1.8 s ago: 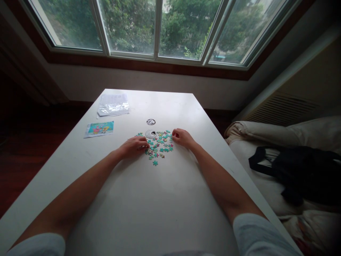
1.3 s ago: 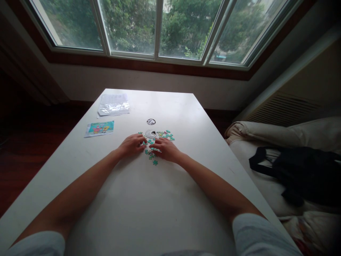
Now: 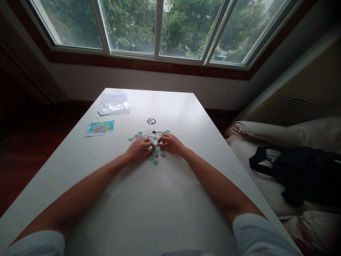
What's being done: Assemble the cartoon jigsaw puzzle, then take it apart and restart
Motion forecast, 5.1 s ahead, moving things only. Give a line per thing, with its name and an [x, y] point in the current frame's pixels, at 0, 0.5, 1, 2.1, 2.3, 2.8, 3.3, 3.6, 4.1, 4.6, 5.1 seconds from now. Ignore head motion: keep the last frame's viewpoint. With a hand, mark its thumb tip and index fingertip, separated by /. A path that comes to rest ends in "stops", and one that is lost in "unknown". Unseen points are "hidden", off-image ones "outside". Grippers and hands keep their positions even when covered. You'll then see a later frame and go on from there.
left hand: [152, 150]/[154, 149] [152, 150]/[152, 150] [153, 151]/[152, 151] [149, 145]/[150, 146] [148, 145]/[150, 146] [145, 142]/[147, 141] [145, 141]/[144, 134] [145, 141]/[145, 133] [142, 139]/[145, 134] [137, 137]/[144, 133] [140, 142]/[142, 138]
right hand: [159, 145]/[159, 145] [158, 146]/[158, 145] [158, 146]/[158, 145] [158, 148]/[160, 147] [162, 143]/[163, 143] [177, 132]/[176, 130] [174, 134]/[172, 134] [174, 133]/[172, 134] [170, 135]/[167, 133] [169, 136]/[167, 133] [165, 139]/[164, 132]

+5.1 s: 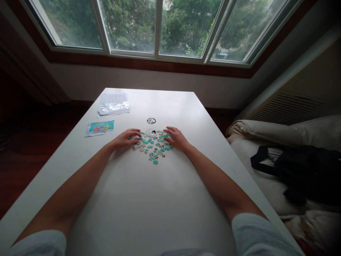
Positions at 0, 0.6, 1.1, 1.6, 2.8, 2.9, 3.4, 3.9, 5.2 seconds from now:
left hand: [139, 141]/[142, 137] [136, 141]/[139, 142] [140, 144]/[143, 138] [143, 150]/[144, 149] [145, 145]/[146, 145] [148, 146]/[149, 144] [152, 156]/[156, 139] [150, 146]/[148, 133] [150, 164]/[159, 152]

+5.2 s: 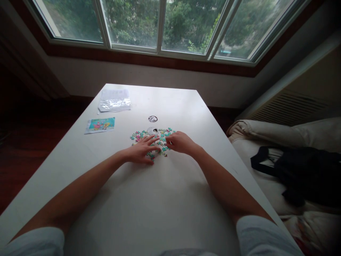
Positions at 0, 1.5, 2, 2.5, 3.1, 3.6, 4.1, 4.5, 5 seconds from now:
left hand: [152, 163]/[161, 151] [155, 153]/[160, 148] [157, 151]/[158, 150] [156, 151]/[159, 148] [156, 152]/[161, 146] [154, 149]/[159, 149] [153, 146]/[157, 146] [154, 148]/[157, 148] [151, 147]/[155, 147]
right hand: [167, 144]/[170, 145] [165, 134]/[164, 133] [165, 134]/[164, 132] [165, 135]/[164, 133] [166, 134]/[165, 133] [167, 134]/[166, 133] [165, 135]/[166, 133] [165, 136]/[165, 136] [163, 142]/[161, 141]

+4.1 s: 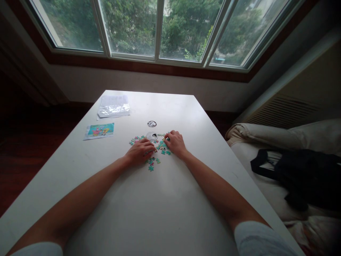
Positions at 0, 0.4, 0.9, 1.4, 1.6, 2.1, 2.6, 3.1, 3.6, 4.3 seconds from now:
left hand: [152, 152]/[156, 152] [153, 154]/[156, 154] [151, 153]/[154, 153] [152, 154]/[155, 153] [152, 155]/[155, 154] [152, 154]/[155, 154] [152, 156]/[157, 154] [153, 157]/[159, 154] [152, 152]/[157, 151] [152, 145]/[152, 145]
right hand: [165, 140]/[165, 139] [164, 141]/[164, 141] [162, 148]/[160, 147] [159, 148]/[158, 148] [159, 148]/[158, 149] [158, 149]/[157, 150] [164, 141]/[163, 141] [160, 145]/[159, 142] [161, 142]/[160, 138] [155, 147]/[157, 143]

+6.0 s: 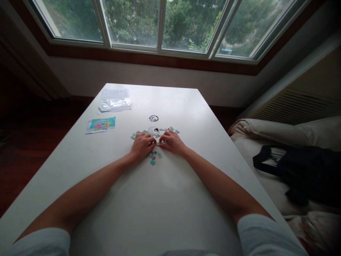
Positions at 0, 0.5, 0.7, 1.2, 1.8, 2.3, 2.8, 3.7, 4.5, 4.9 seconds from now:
pile of teal jigsaw pieces: [157, 141] [157, 141] [156, 141] [156, 140] [159, 139] [160, 137] [160, 135] [159, 134] [158, 134] [156, 134]
left hand: [155, 143]/[156, 144] [154, 151]/[156, 150] [155, 159]/[156, 155] [145, 151]/[148, 145] [152, 142]/[147, 129] [152, 138]/[151, 126] [154, 138]/[152, 124] [151, 143]/[153, 127] [150, 139]/[154, 129] [147, 133]/[150, 127]
right hand: [159, 146]/[160, 143] [159, 151]/[161, 151] [161, 154]/[163, 154] [171, 145]/[171, 144] [168, 141]/[169, 131] [164, 140]/[166, 130] [166, 134]/[165, 128] [165, 143]/[163, 128] [165, 139]/[163, 128] [164, 136]/[161, 133]

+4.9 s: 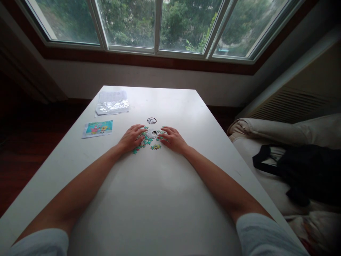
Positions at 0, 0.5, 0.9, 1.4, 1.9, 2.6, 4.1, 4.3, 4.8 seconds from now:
left hand: [144, 137]/[148, 131] [144, 137]/[148, 132] [144, 138]/[148, 132] [144, 138]/[149, 133] [150, 138]/[151, 137] [151, 141]/[151, 140] [151, 144]/[152, 145] stops
right hand: [162, 140]/[158, 136] [159, 141]/[158, 141] [156, 142]/[156, 142] [159, 140]/[158, 139] [157, 139]/[158, 138] [158, 142]/[158, 141] [157, 146]/[155, 144] stops

